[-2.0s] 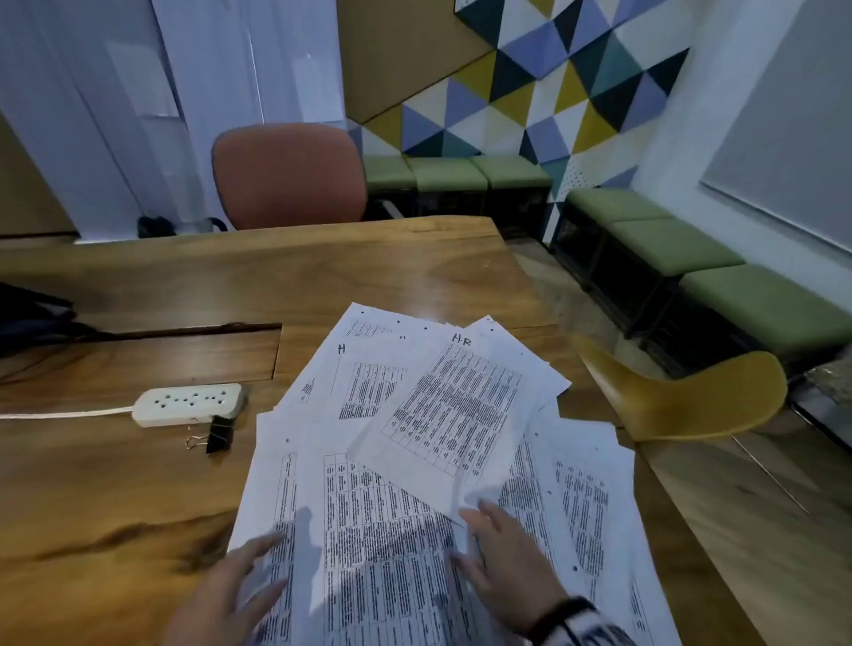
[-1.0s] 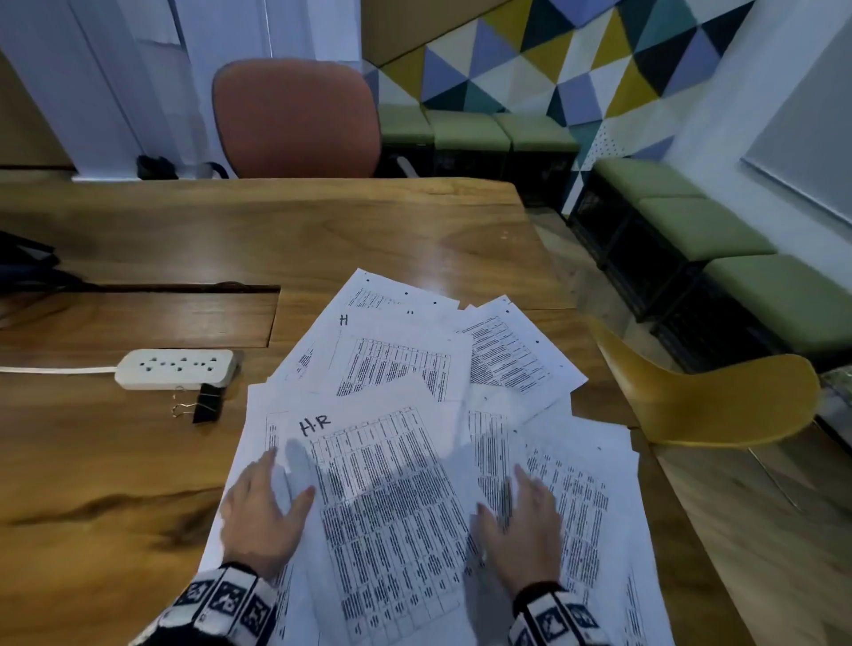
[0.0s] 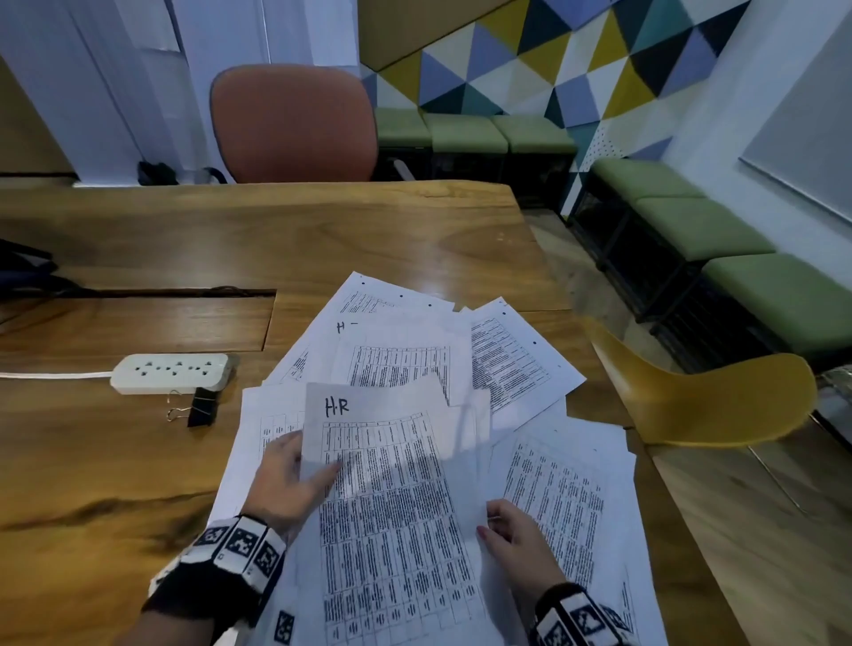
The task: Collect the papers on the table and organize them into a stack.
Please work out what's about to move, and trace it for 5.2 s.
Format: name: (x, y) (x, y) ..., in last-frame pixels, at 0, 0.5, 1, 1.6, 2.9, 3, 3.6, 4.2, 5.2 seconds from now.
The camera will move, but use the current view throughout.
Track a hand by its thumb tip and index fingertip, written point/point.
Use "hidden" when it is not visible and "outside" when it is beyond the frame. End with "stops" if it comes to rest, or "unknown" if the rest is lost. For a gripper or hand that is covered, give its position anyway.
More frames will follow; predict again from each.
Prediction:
stack of printed papers: (393, 519) (397, 533) (381, 542) (379, 556) (382, 542) (369, 537) (370, 551) (365, 567) (355, 524)
left hand: (349, 457)/(343, 441) (336, 504)/(340, 479) (348, 548)/(328, 484) (334, 524)/(323, 513) (339, 528)/(327, 495) (332, 522)/(312, 500) (320, 522)/(309, 489) (323, 565)/(315, 520) (333, 573)/(326, 504)
right hand: (478, 533)/(468, 527) (462, 522)/(479, 494) (459, 540)/(461, 516) (480, 464)/(484, 448) (476, 408)/(470, 407) (506, 424)/(514, 429) (497, 523)/(510, 498) (464, 527)/(476, 520) (479, 418)/(491, 441)

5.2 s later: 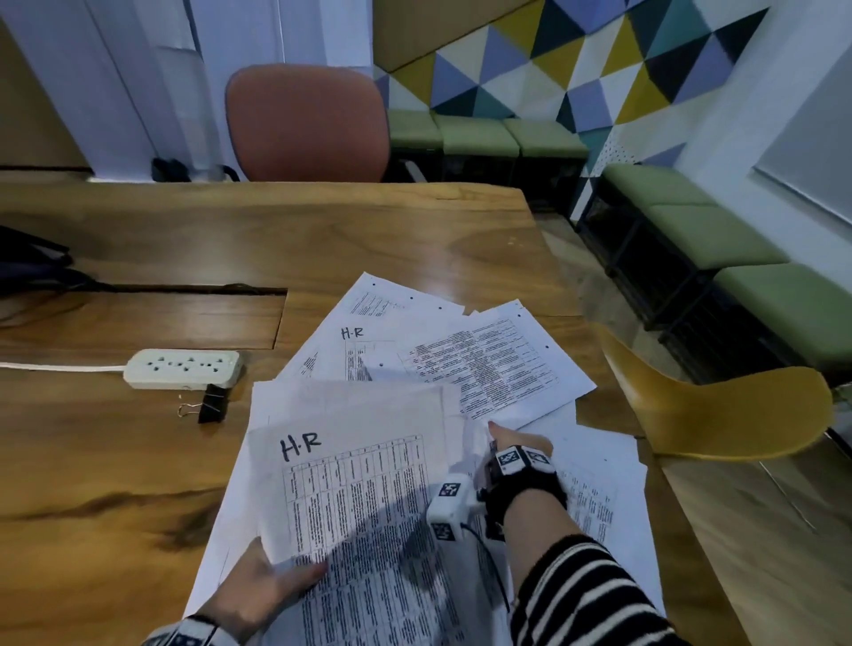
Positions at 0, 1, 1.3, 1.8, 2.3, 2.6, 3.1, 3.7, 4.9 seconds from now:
stack of printed papers: (366, 526) (373, 541) (378, 554) (388, 558) (393, 563) (381, 556) (390, 554) (413, 561) (456, 524)
printed sheet with punched holes: (592, 499) (592, 499) (592, 499) (592, 499) (592, 499) (557, 553) (548, 559) (580, 557) hidden
left hand: (342, 574)/(334, 504) (339, 559)/(329, 539) (348, 569)/(328, 519) (323, 574)/(328, 514) (341, 585)/(313, 551) (341, 574)/(333, 545) (349, 558)/(331, 542) (375, 562)/(331, 545) (407, 537)/(401, 513)
right hand: (488, 422)/(499, 445) (513, 510)/(537, 496) (472, 535)/(471, 520) (476, 548)/(475, 533) (463, 588)/(473, 593) (579, 555)/(643, 559) (553, 569)/(554, 550) (587, 574)/(583, 549) (518, 579)/(521, 542)

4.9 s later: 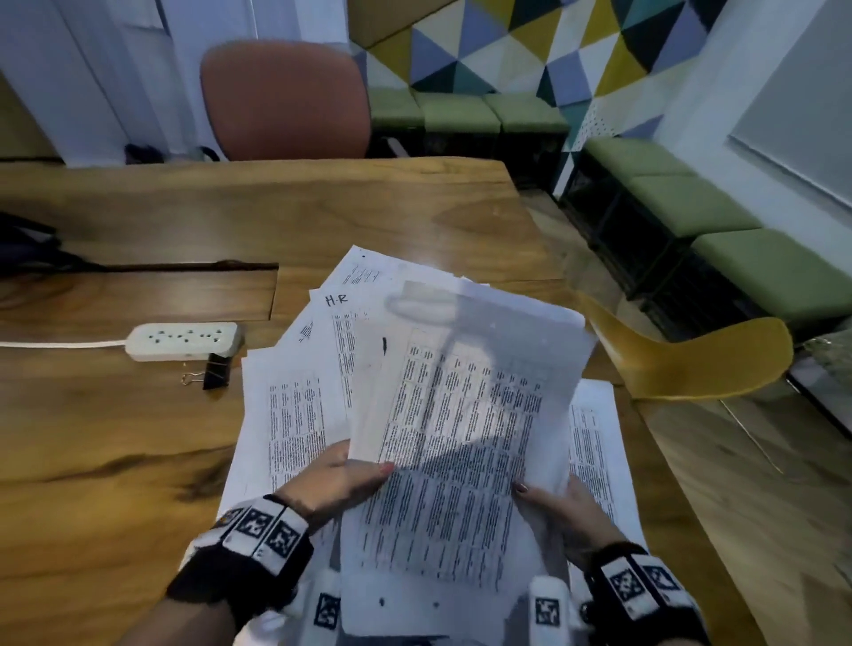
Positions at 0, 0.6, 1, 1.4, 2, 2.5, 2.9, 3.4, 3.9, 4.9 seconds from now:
stack of printed papers: (453, 459) (490, 460) (477, 465) (459, 478) (409, 475) (393, 484) (388, 479) (387, 482) (397, 493) (393, 483)
printed sheet marked HR: (596, 459) (596, 459) (596, 459) (596, 459) (596, 459) (596, 459) (543, 491) (556, 357) hidden hidden
left hand: (409, 468)/(402, 454) (376, 437)/(331, 383) (321, 481)/(265, 430) (346, 453)/(316, 438) (353, 483)/(349, 462) (346, 480)/(343, 471) (340, 483)/(337, 472) (337, 486)/(336, 475) (346, 452)/(340, 470) (333, 495)/(333, 473)
right hand: (510, 498)/(512, 477) (523, 487)/(541, 496) (518, 495)/(525, 476) (507, 501)/(508, 487) (464, 470)/(471, 465) (470, 447)/(495, 423) (575, 488)/(607, 477) (577, 349)/(579, 332) (451, 465)/(464, 458) (543, 447)/(540, 437)

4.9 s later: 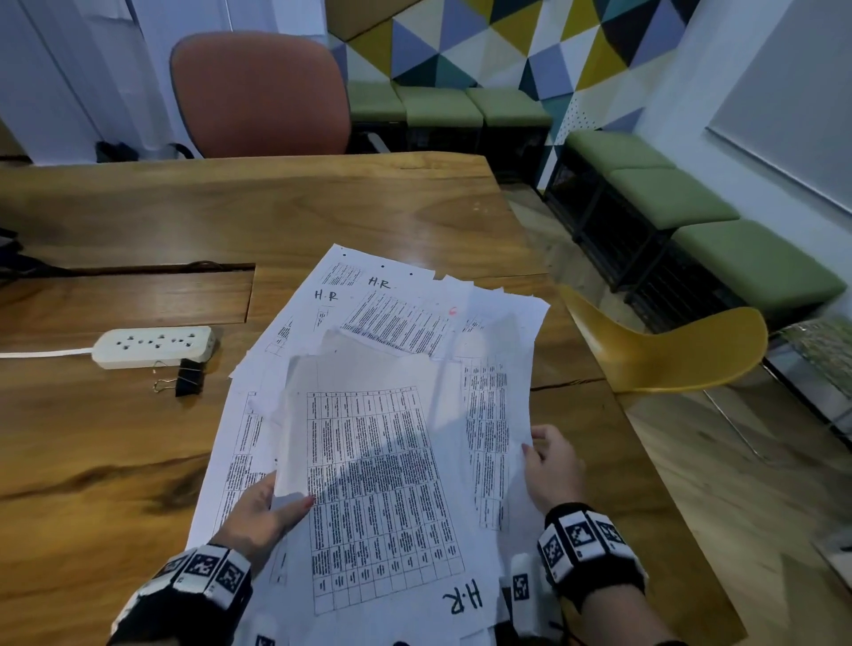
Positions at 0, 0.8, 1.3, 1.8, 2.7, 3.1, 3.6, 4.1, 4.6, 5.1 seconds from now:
stack of printed papers: (375, 486) (412, 489) (404, 496) (427, 487) (433, 484) (406, 487) (389, 470) (382, 474) (376, 473) (378, 487)
left hand: (313, 501)/(314, 477) (355, 499)/(357, 469) (344, 508)/(337, 480) (356, 448)/(358, 447) (317, 451)/(282, 430) (328, 474)/(319, 455) (287, 457)/(287, 476) (290, 452)/(299, 478) (318, 523)/(287, 515) (292, 503)/(302, 485)
right hand: (526, 444)/(523, 434) (510, 469)/(517, 443) (484, 471)/(502, 476) (476, 491)/(491, 463) (487, 500)/(492, 469) (470, 482)/(474, 465) (459, 476)/(458, 459) (445, 472)/(445, 455) (457, 447)/(482, 433) (461, 479)/(449, 462)

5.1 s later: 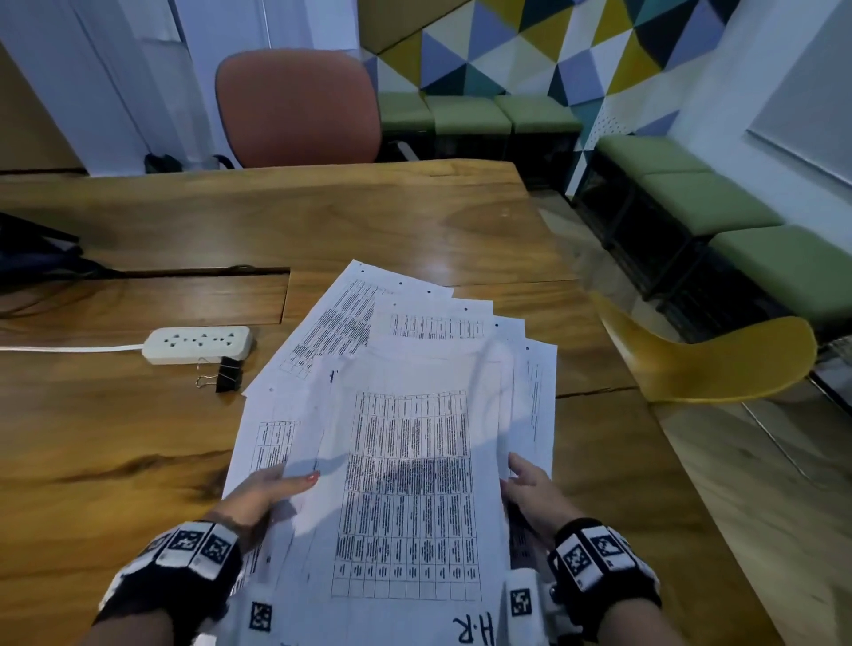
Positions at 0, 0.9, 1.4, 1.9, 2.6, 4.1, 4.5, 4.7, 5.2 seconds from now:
stack of printed papers: (406, 486) (379, 482) (380, 482) (384, 482) (370, 520) (417, 460) (459, 469) stops
printed table sheet: (264, 440) (264, 440) (264, 440) (264, 440) (264, 440) (264, 440) (311, 487) (312, 489) (326, 469)
printed sheet with punched holes: (343, 317) (343, 317) (343, 317) (343, 317) (343, 317) (343, 317) (343, 317) (343, 317) (356, 299)
left hand: (326, 495)/(333, 481) (337, 506)/(320, 508) (333, 512)/(307, 513) (342, 503)/(318, 505) (328, 481)/(313, 486) (372, 483)/(357, 493) (316, 450)/(291, 407) (322, 452)/(269, 422) (334, 450)/(293, 416)
right hand: (489, 482)/(476, 465) (494, 435)/(509, 437) (491, 460)/(504, 449) (523, 432)/(518, 426) (525, 402)/(522, 403) (474, 480)/(478, 455) (506, 496)/(502, 495) (501, 495)/(508, 505) (520, 507)/(506, 499)

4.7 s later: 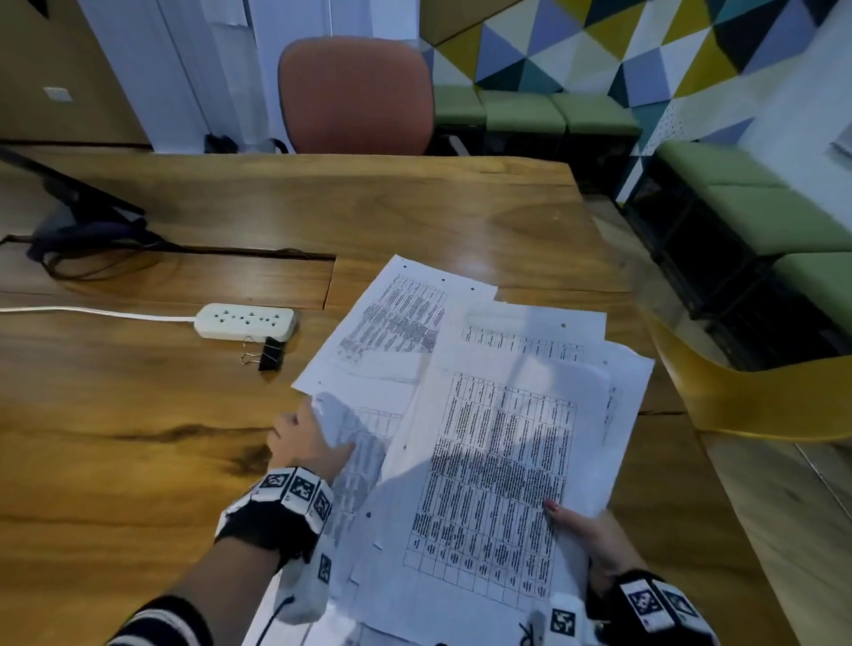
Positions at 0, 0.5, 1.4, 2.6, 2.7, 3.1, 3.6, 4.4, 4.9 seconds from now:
stack of printed papers: (490, 477) (493, 480) (496, 478) (493, 473) (493, 477) (488, 477) (483, 476) (456, 460) (448, 476)
printed table sheet: (349, 480) (361, 467) (393, 465) (356, 454) (347, 466) (352, 479) (338, 429) (432, 419) hidden
printed sheet with punched holes: (393, 326) (410, 306) (416, 322) (422, 304) (409, 308) (412, 307) (438, 235) (553, 169) (488, 279)
left hand: (355, 441)/(306, 406) (366, 441)/(329, 403) (407, 419)/(382, 399) (359, 395)/(342, 362) (350, 413)/(342, 380) (357, 431)/(341, 398) (308, 336)/(318, 337) (387, 297)/(378, 303) (382, 440)/(369, 424)
right hand: (534, 509)/(538, 520) (554, 525)/(536, 512) (546, 517)/(539, 494) (531, 518)/(534, 516) (529, 507)/(534, 506) unknown

